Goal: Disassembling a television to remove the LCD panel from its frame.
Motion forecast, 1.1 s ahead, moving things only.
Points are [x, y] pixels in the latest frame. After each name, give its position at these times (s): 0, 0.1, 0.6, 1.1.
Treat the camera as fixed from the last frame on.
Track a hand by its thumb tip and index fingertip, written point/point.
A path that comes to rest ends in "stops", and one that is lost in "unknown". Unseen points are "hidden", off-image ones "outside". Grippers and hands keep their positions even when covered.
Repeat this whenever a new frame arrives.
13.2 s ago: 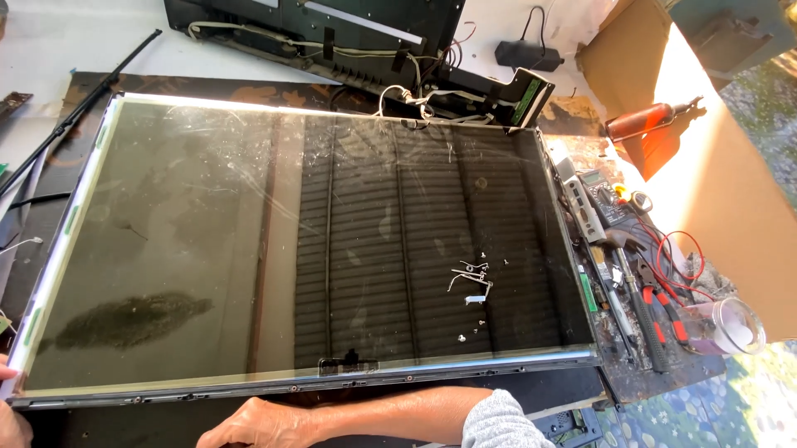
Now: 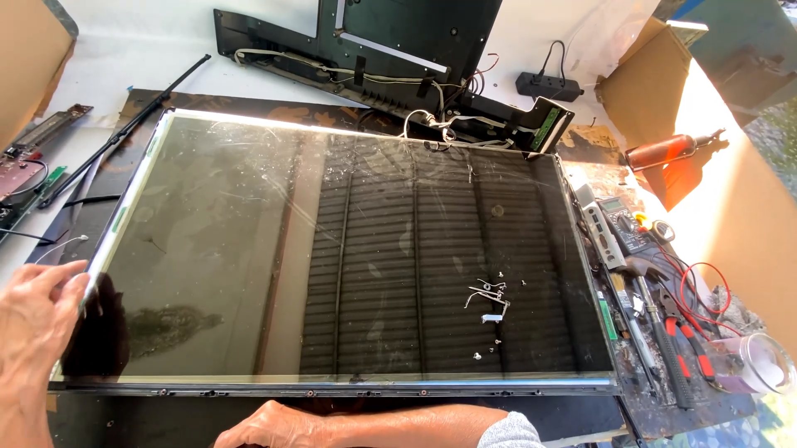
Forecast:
left hand: [84, 276]/[81, 262] [99, 273]/[102, 265] [89, 273]/[99, 269] [82, 280]/[107, 273]

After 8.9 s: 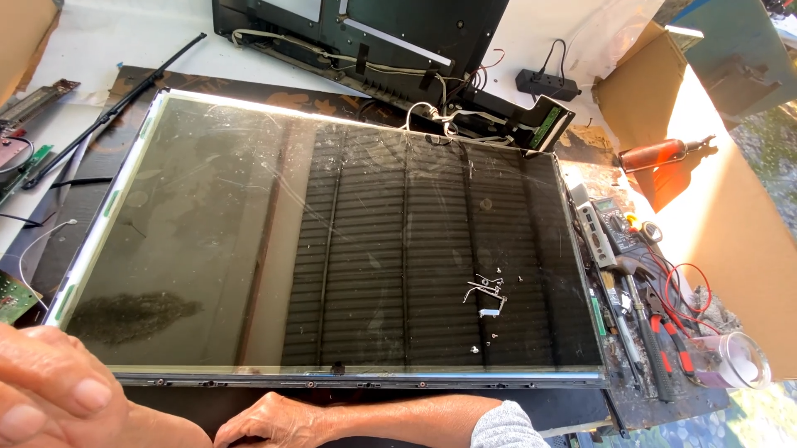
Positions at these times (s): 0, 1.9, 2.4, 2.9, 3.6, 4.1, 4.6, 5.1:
left hand: [25, 433]/[40, 423] [77, 278]/[67, 277] [75, 280]/[59, 286] [76, 281]/[63, 288] [77, 282]/[65, 290] [74, 284]/[65, 292] [71, 282]/[61, 291] [68, 299]/[58, 303]

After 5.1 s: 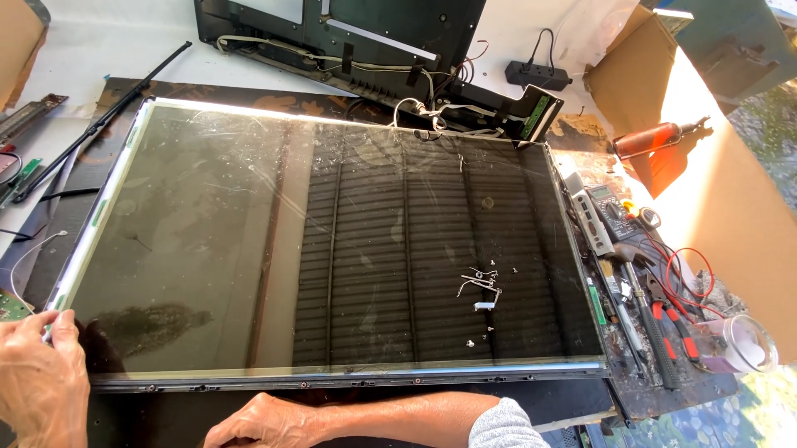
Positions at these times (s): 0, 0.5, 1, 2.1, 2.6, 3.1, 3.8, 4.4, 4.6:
LCD television panel: [334, 246] [336, 245] [338, 243] [309, 263] [294, 271] [272, 285] [271, 281] [291, 274] [311, 257]
left hand: [66, 313]/[56, 317] [45, 350]/[36, 344] [25, 358]/[29, 358] [7, 370]/[24, 359] outside/[19, 363] [11, 385]/[27, 365] [5, 399]/[1, 374] [1, 387]/outside [21, 364]/[16, 353]
right hand: outside outside outside outside outside [34, 367]/outside [35, 336]/[24, 354] [18, 374]/outside outside

